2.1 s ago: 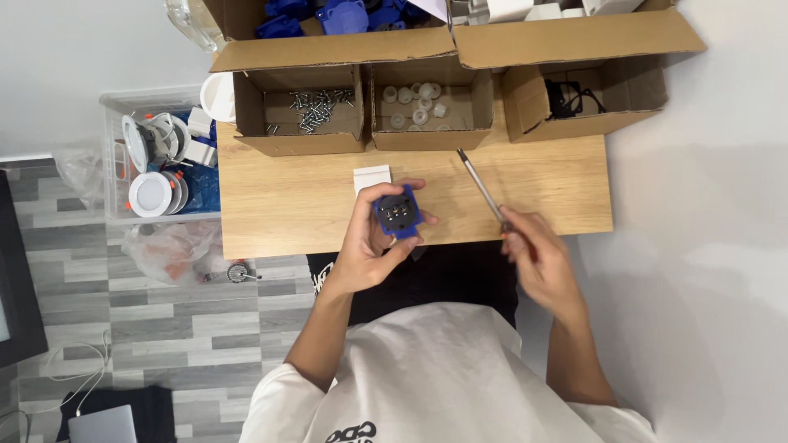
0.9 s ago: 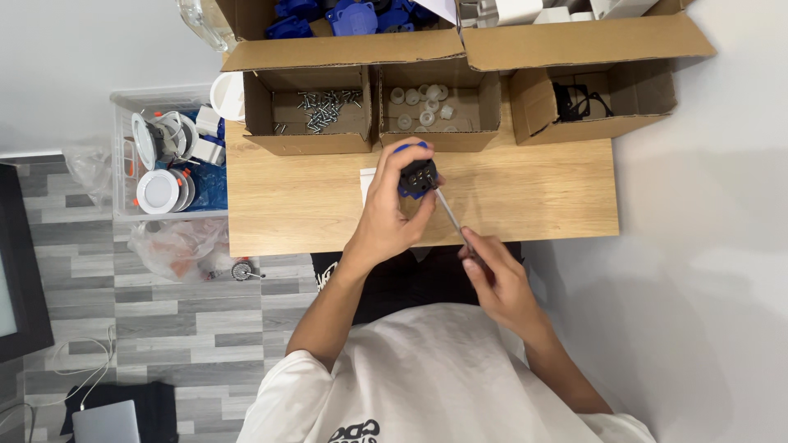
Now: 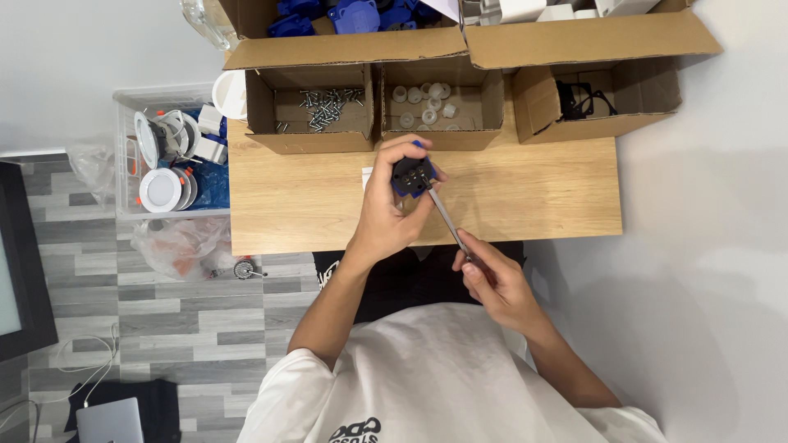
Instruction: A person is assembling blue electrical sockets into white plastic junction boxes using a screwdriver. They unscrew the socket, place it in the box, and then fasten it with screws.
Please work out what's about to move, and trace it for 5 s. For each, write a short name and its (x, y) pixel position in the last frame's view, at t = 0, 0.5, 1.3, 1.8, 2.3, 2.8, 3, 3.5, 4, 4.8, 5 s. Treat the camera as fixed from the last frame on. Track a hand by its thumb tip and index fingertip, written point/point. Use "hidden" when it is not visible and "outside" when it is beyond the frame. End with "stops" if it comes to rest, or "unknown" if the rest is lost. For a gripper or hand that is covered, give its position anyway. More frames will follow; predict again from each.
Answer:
blue socket with hinged lid and black back: (412, 175) (413, 176) (413, 178) (414, 179) (415, 180) (416, 184) (416, 185) (413, 185) (409, 183) (394, 186) (356, 173)
orange-handled screwdriver: (463, 247) (464, 240) (459, 250) (459, 249) (461, 248) (456, 259) (457, 261) (454, 260) (451, 260) (445, 256) (458, 257)
left hand: (432, 186)/(423, 155) (429, 187)/(424, 147) (433, 189)/(427, 156) (435, 190)/(428, 154) (433, 189)/(428, 155) (439, 197)/(428, 163) (439, 200)/(428, 166) (439, 199)/(425, 167) (435, 197)/(421, 164) (421, 198)/(401, 163) (377, 199)/(352, 148)
right hand: (471, 266)/(459, 232) (468, 262)/(460, 229) (472, 269)/(456, 238) (472, 270)/(458, 238) (468, 271)/(458, 236) (474, 279)/(454, 250) (476, 280)/(454, 250) (471, 280)/(452, 250) (468, 278)/(448, 251) (461, 277)/(443, 250) (475, 275)/(455, 249)

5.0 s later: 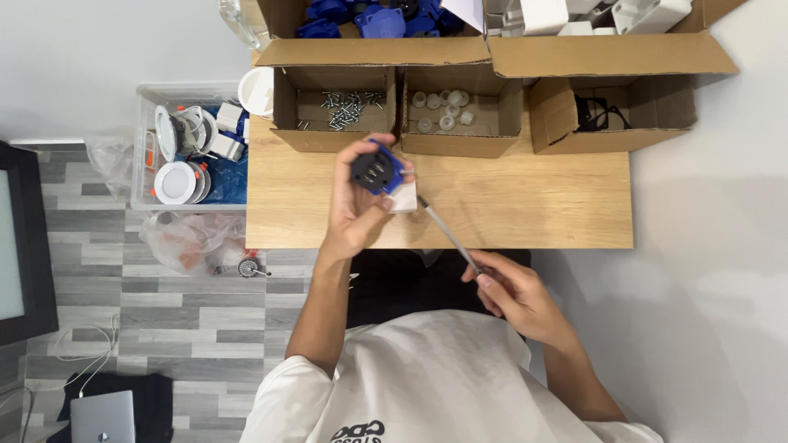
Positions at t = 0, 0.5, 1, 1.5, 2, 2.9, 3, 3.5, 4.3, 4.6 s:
blue socket with hinged lid and black back: (377, 170) (392, 198) (393, 202) (413, 216) (437, 236) (492, 157) (498, 143) (554, 47) outside outside
orange-handled screwdriver: (469, 260) (504, 217) (496, 198) (500, 200) stops
left hand: (395, 196)/(375, 145) (408, 228)/(392, 166) (361, 185)/(415, 179) (384, 200)/(432, 184) (401, 203)/(453, 197) (455, 124)/(514, 142) (463, 104)/(525, 127) outside/(566, 26) outside outside
right hand: (486, 278)/(467, 251) (509, 234)/(503, 213) (503, 216)/(497, 201) (497, 223)/(497, 203) (428, 272)/(440, 222) (581, 68)/(547, 92) (608, 45)/(566, 73) outside (578, 32)/outside (496, 42)/outside

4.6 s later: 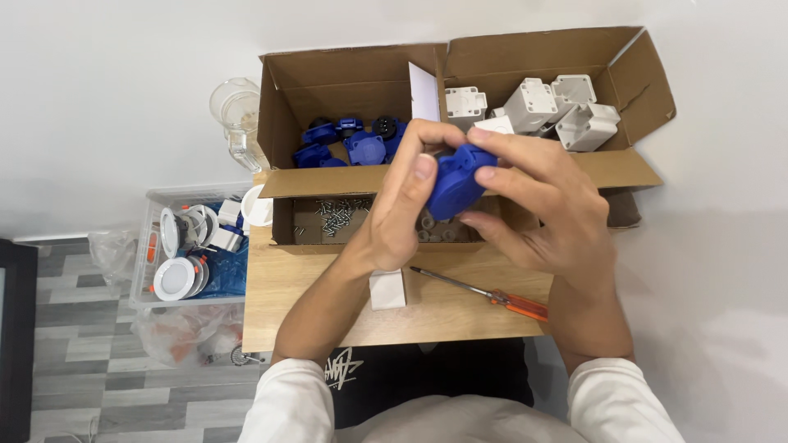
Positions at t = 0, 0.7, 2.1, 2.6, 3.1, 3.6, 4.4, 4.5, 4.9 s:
blue socket with hinged lid and black back: (458, 182) (454, 173) (455, 154) (455, 155) (412, 142) (307, 120) (333, 130) stops
white plastic junction box: (388, 288) (388, 288) (388, 288) (388, 288) (388, 288) (386, 287) (381, 282) (402, 249) (479, 173)
left hand: (424, 162)/(464, 148) (487, 205)/(461, 149) (451, 181)/(444, 124) (430, 171)/(443, 155) (433, 169)/(420, 106) (320, 113)/(303, 80) (338, 114)/(321, 104) (366, 127)/(347, 106) (468, 211)/(471, 110)
right hand: (462, 211)/(481, 176) (486, 180)/(493, 144) (465, 185)/(489, 156) (475, 174)/(484, 128) (453, 173)/(475, 132) (387, 317)/(374, 286) (397, 310)/(366, 270) (410, 277)/(394, 233) (487, 206)/(538, 119)

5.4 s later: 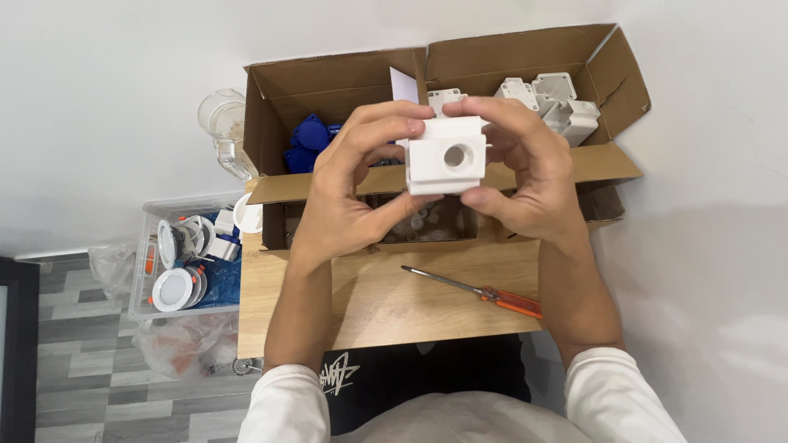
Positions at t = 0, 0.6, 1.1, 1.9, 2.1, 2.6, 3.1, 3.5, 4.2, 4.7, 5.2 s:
white plastic junction box: (446, 155) (438, 151) (445, 156) (442, 159) (441, 154) (427, 153) (433, 155) (434, 149) (427, 178) (414, 183) (421, 164)
left hand: (435, 185)/(421, 130) (428, 199)/(410, 118) (435, 209)/(415, 111) (434, 209)/(410, 104) (435, 197)/(406, 104) (452, 199)/(410, 121) (452, 206)/(412, 116) (450, 215)/(424, 138) (432, 216)/(409, 171) (430, 219)/(409, 138) (438, 198)/(413, 127)
right hand: (464, 192)/(468, 105) (454, 220)/(475, 108) (466, 189)/(474, 119) (466, 197)/(472, 120) (458, 196)/(474, 127) (457, 183)/(458, 109) (465, 183)/(462, 111) (452, 193)/(476, 127) (444, 203)/(475, 162) (440, 215)/(467, 154) (432, 196)/(453, 163)

